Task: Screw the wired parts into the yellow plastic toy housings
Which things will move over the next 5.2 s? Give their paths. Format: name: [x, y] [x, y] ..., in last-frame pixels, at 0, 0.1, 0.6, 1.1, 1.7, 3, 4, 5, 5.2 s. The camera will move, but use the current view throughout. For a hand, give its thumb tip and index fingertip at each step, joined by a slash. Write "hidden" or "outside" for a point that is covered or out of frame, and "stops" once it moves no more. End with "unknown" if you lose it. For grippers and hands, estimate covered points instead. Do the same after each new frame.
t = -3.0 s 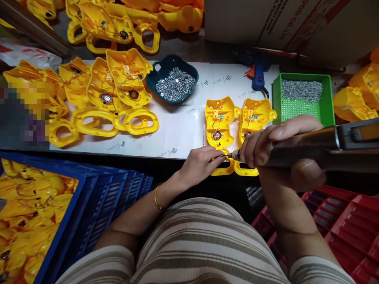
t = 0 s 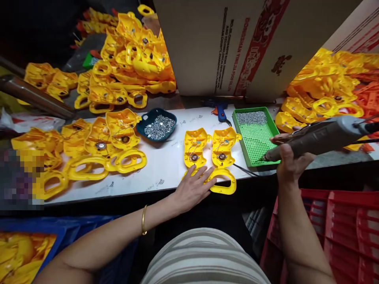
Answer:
grey electric screwdriver: [317, 139] [280, 151] stops
blue hot glue gun: [219, 109] [219, 109] [220, 109] [234, 132] [261, 179] [250, 185] [252, 185] [219, 138] [217, 138]
yellow toy housing: [195, 154] [186, 153] [172, 152] [169, 150] [173, 151] [173, 151] [173, 151] [176, 152] [176, 152]
yellow toy housing: [223, 157] [219, 157] [197, 173] [188, 176] [192, 178] hidden [190, 179] [187, 176] [187, 176]
left hand: [209, 189]/[216, 180] [201, 188]/[206, 179] [166, 183]/[176, 182] [149, 184]/[167, 180] [221, 195]/[210, 157] unknown
right hand: [284, 146]/[287, 137] [298, 167]/[323, 152] [220, 114]/[223, 108] unknown

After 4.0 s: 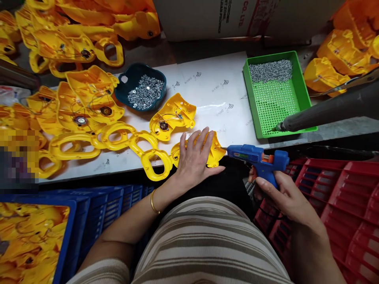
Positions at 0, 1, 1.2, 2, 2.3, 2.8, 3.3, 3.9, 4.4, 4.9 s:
blue hot glue gun: [261, 160] [222, 104] [220, 104] [222, 105] [222, 105] [222, 105] [222, 105] [217, 60] [218, 63] [218, 63]
left hand: [222, 167]/[213, 133] [196, 127]/[177, 98] [196, 127]/[177, 98] unknown
right hand: [257, 178]/[254, 182] [219, 117]/[219, 124] [218, 116]/[218, 123] [218, 119]/[225, 129] [219, 119]/[227, 128] [218, 119]/[228, 128] [222, 115]/[221, 127] [209, 56]/[217, 76] [219, 80]/[217, 77] [180, 137]/[191, 137]

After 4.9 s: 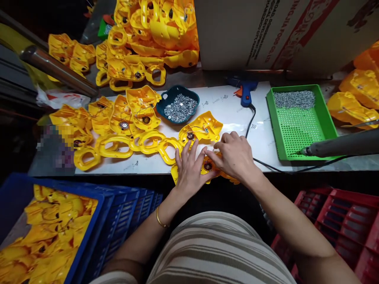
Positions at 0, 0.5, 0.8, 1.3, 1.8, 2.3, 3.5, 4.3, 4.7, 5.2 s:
yellow toy housing: [192, 135] [192, 135] [192, 135] [192, 135] [192, 135] [192, 135] [192, 135] [190, 138] [191, 135] [199, 131]
yellow toy housing: [207, 166] [211, 165] [216, 168] [216, 168] [213, 167] [210, 167] [206, 162] stops
left hand: [217, 170]/[208, 149] [218, 168]/[211, 148] [238, 162]/[240, 153] [238, 164]/[237, 165] [239, 164]/[237, 166] [237, 167]/[236, 169] [221, 153]/[220, 143] [186, 143]/[185, 139] [198, 133]/[199, 128] [211, 128]/[212, 127]
right hand: [209, 148]/[216, 149] [245, 156]/[242, 157] [248, 159]/[243, 157] [258, 163]/[251, 154] [249, 171]/[242, 160] [244, 166]/[234, 160] [234, 146]/[233, 142] [193, 131]/[198, 134] [204, 128]/[205, 128] [213, 120]/[210, 118]

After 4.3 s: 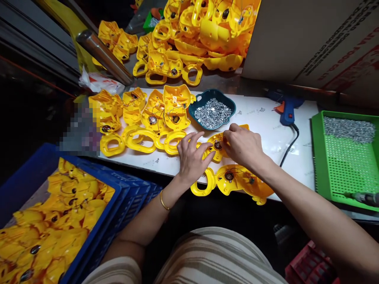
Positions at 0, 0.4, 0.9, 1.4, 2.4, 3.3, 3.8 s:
yellow toy housing: [217, 146] [222, 144] [232, 143] [230, 143] [228, 143] [237, 156] [245, 180]
yellow toy housing: [232, 178] [232, 178] [232, 178] [232, 178] [232, 178] [232, 178] [227, 188]
left hand: [212, 151]/[212, 146] [230, 145]/[232, 139] [245, 142]/[247, 141] [245, 139]/[243, 141] [245, 139]/[242, 143] [268, 155]/[259, 142] [266, 183]/[268, 156]
right hand: [223, 140]/[227, 144] [238, 140]/[238, 140] [253, 135]/[248, 132] [262, 132]/[253, 131] [251, 138]/[245, 142] [269, 152]/[262, 146] [274, 183]/[263, 173]

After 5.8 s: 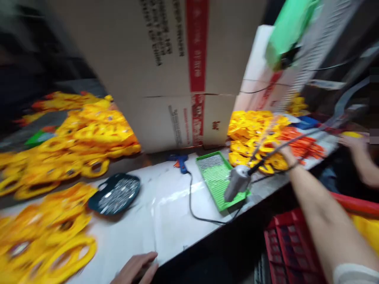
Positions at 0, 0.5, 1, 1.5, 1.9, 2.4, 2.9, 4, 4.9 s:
yellow toy housing: [64, 222] [64, 222] [71, 228] [69, 224] [136, 213] [185, 213] [185, 212] stops
yellow toy housing: [24, 245] [24, 245] [24, 245] [27, 250] [120, 229] [151, 222] [149, 217] stops

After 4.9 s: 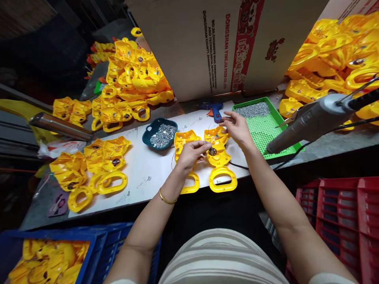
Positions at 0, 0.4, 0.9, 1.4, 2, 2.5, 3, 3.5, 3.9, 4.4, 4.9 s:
yellow toy housing: [219, 155] [218, 156] [219, 157] [220, 157] [220, 162] [218, 160] [219, 162] [218, 161] [211, 163] stops
left hand: [214, 146]/[210, 146] [213, 141]/[209, 143] [213, 143]/[211, 144] [213, 160]/[212, 150] [211, 165]/[212, 151] [212, 163]/[213, 151] [214, 162]/[213, 151] [214, 162]/[213, 149] [208, 151]/[210, 149] [207, 149]/[210, 146] [204, 145]/[204, 140]
right hand: [224, 122]/[223, 115] [214, 151]/[213, 146] [216, 150]/[215, 147] [217, 158]/[217, 155] [218, 163]/[216, 161] [219, 163]/[217, 161] [219, 161]/[219, 161] [212, 141]/[205, 131] [209, 140]/[208, 139] [224, 152]/[214, 136] [208, 152]/[204, 150]

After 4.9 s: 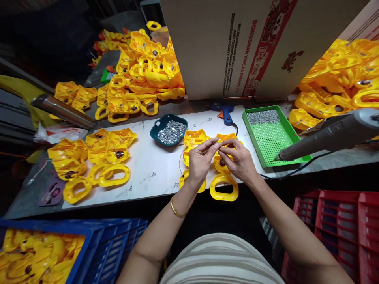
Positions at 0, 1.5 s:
left hand: [219, 144]/[218, 139] [219, 160]/[219, 146]
right hand: [221, 152]/[216, 150] [237, 160]/[232, 157]

